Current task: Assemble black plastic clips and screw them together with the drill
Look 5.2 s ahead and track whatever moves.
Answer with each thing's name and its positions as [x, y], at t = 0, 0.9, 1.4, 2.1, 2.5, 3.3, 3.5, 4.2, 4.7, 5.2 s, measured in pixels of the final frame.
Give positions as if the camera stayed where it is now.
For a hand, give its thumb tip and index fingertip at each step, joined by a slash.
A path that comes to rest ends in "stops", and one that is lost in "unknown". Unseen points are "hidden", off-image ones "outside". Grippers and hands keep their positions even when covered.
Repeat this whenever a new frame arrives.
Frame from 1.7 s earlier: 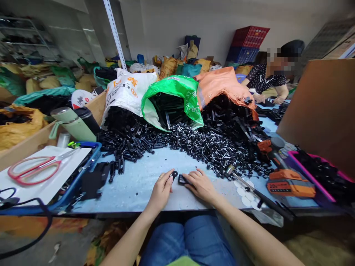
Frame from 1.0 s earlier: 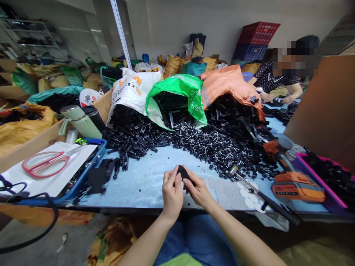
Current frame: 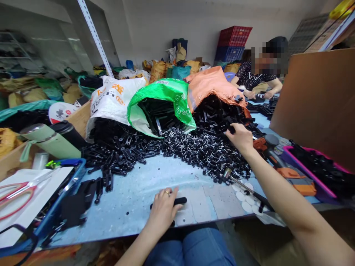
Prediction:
black plastic clip body: [172, 202] [164, 207] [163, 208] [175, 203] [175, 203] [176, 203] [177, 203] [183, 205] [183, 210] [169, 163]
long black forked arm: [231, 129] [194, 212] [189, 206] [199, 208] [199, 208] [196, 211] [197, 210] [197, 212] [188, 218] [171, 167]
left hand: [187, 204]/[188, 190] [200, 221]/[194, 203] [195, 215]/[190, 200] [175, 155]/[175, 155] [164, 201]/[166, 198] [170, 213]/[174, 205] [171, 210]/[174, 204] [193, 212]/[185, 210] [186, 234]/[187, 197] [173, 158]/[165, 149]
right hand: [236, 133]/[239, 129] [206, 221]/[210, 214] [201, 212]/[205, 207] [202, 186]/[201, 183] [181, 163]/[179, 163] [202, 200]/[201, 201] [203, 200]/[201, 200] [207, 217]/[216, 210] [180, 184]/[177, 175] [163, 127]/[167, 126]

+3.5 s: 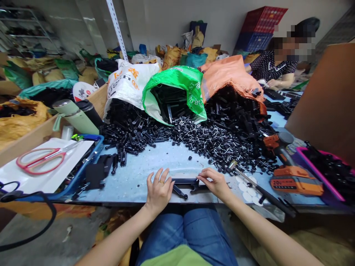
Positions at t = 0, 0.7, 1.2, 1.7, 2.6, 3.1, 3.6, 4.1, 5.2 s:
black plastic clip body: [184, 181] [189, 185] [191, 187] [179, 148] [171, 149] stops
short black ball-tipped arm: [179, 192] hidden hidden hidden [168, 154] stops
long black forked arm: [202, 189] [201, 191] [194, 194] [180, 152] [175, 153] stops
black plastic clip body: hidden hidden hidden [168, 110] [197, 176] [192, 180] [188, 188] [188, 184] [168, 181]
short black ball-tipped arm: hidden hidden hidden hidden [156, 158] [171, 180] [176, 177] hidden hidden
left hand: [180, 185]/[183, 180] [200, 189]/[192, 187] [195, 200]/[197, 174] [183, 142]/[177, 133] [165, 161]/[164, 163] [182, 183]/[181, 178] [187, 178]/[189, 168] [189, 185]/[199, 175] [194, 176]/[197, 166]
right hand: [209, 180]/[208, 180] [212, 195]/[220, 191] [191, 163]/[188, 156] [176, 113]/[179, 113] [210, 184]/[213, 169] [201, 187]/[197, 175] [196, 182]/[192, 168] [213, 138]/[212, 132] [211, 179]/[207, 173]

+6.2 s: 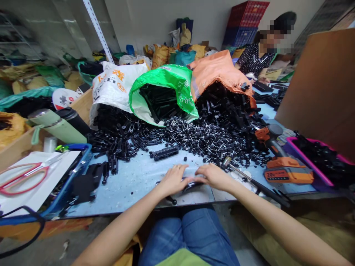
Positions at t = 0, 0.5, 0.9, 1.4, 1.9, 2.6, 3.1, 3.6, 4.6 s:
black plastic clip body: [172, 184] [172, 185] [172, 187] [171, 188] [172, 188] [180, 212] [171, 172] [163, 158] [163, 158]
short black ball-tipped arm: [171, 199] [166, 199] [164, 201] [164, 203] hidden hidden hidden [158, 163] [158, 163]
long black forked arm: [197, 183] [199, 187] [193, 189] [192, 191] [193, 190] [197, 215] [176, 176] [166, 161] [166, 161]
small black-headed screw: hidden [159, 176] [156, 188] hidden hidden hidden hidden hidden hidden
small black-headed screw: hidden [190, 153] [185, 182] [183, 185] hidden hidden hidden hidden hidden
left hand: [201, 180]/[198, 168] [166, 173]/[167, 177] [167, 187]/[167, 192] [164, 194]/[167, 187] [194, 199]/[190, 186] [182, 202]/[181, 208] [185, 179]/[181, 161] [149, 134]/[143, 135] [162, 177]/[164, 170]
right hand: [202, 180]/[204, 177] [200, 158]/[197, 156] [195, 182]/[196, 181] [196, 190]/[191, 184] [200, 198]/[193, 185] [206, 212]/[210, 206] [182, 134]/[182, 133] [191, 112]/[194, 112] [194, 193]/[189, 179]

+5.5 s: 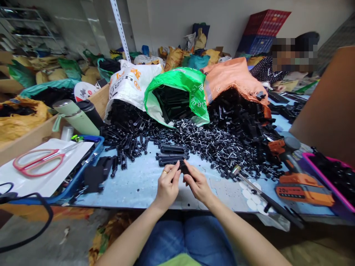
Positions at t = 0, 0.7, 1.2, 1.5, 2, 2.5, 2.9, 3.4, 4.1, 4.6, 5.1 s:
black plastic clip body: [185, 170] [188, 185] [182, 183] [182, 185] [178, 187] [175, 186] [176, 186] [185, 184] stops
short black ball-tipped arm: [178, 169] [176, 173] [174, 198] [175, 200] hidden hidden hidden [178, 195] stops
long black forked arm: hidden hidden hidden [256, 124] [202, 198] [200, 195] [200, 193] [209, 194] stops
small black-headed screw: hidden hidden hidden hidden hidden hidden hidden hidden hidden [208, 165] [200, 173]
left hand: [189, 176]/[192, 165] [186, 175]/[188, 164] [189, 185]/[194, 180] [194, 186]/[194, 174] [204, 183]/[205, 178] [208, 206]/[201, 189] [209, 204]/[202, 188] [194, 136]/[193, 137] [177, 180]/[179, 177] [179, 187]/[184, 181] [178, 188]/[184, 182]
right hand: [192, 179]/[190, 164] [197, 169]/[193, 159] unknown

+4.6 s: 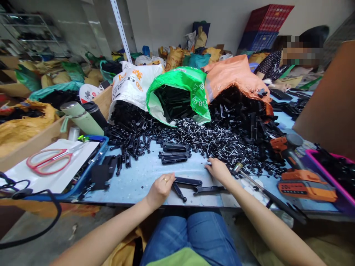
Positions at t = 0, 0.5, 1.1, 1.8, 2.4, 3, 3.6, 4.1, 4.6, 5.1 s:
black plastic clip body: [187, 181] [186, 180] [188, 182] [190, 193] [177, 177] [174, 162] stops
short black ball-tipped arm: [179, 192] [178, 191] [179, 194] hidden hidden [169, 168] stops
long black forked arm: [211, 190] [211, 190] [207, 190] [202, 199] [182, 180] [177, 166] stops
black plastic clip body: hidden hidden hidden hidden hidden [171, 111] [195, 176] [201, 186] [204, 183] [196, 183]
short black ball-tipped arm: hidden hidden hidden hidden hidden hidden [178, 169] [172, 175] [182, 180] [185, 174]
small black-headed screw: [209, 163] [201, 169] [199, 180] hidden hidden hidden hidden hidden hidden hidden
left hand: [181, 183]/[186, 177] [180, 184]/[185, 178] [196, 192]/[196, 179] [197, 188]/[192, 194] [190, 184]/[189, 171] [168, 127]/[167, 124] [187, 175]/[192, 167] [184, 178]/[184, 171] [192, 182]/[193, 174] [193, 180]/[194, 169]
right hand: [214, 167]/[215, 164] [213, 170]/[211, 168] [212, 192]/[207, 183] [216, 198]/[221, 197] [183, 133]/[181, 130] [177, 117]/[180, 109] [207, 180]/[201, 170] [204, 180]/[205, 172] [205, 176]/[202, 167] [202, 178]/[197, 166]

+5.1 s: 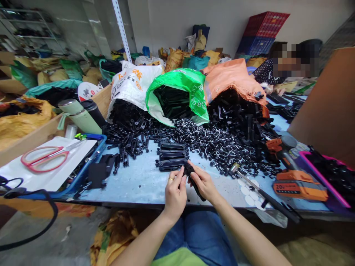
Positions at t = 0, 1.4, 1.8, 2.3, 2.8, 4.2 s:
black plastic clip body: [195, 182] [178, 181] [177, 183] [174, 182] [190, 182] [188, 181]
short black ball-tipped arm: [184, 172] [179, 196] [181, 195] [183, 194] stops
long black forked arm: hidden [237, 125] [201, 188] [199, 185] [210, 190] [207, 191]
left hand: [191, 178]/[193, 167] [194, 186]/[197, 177] [205, 193]/[202, 180] [204, 197]/[199, 185] [209, 151]/[210, 153] [185, 183]/[188, 178]
right hand: [200, 177]/[195, 164] [247, 137]/[250, 133] [211, 196]/[215, 192] [211, 191]/[214, 187] [223, 186]/[223, 182] [212, 188]/[210, 186]

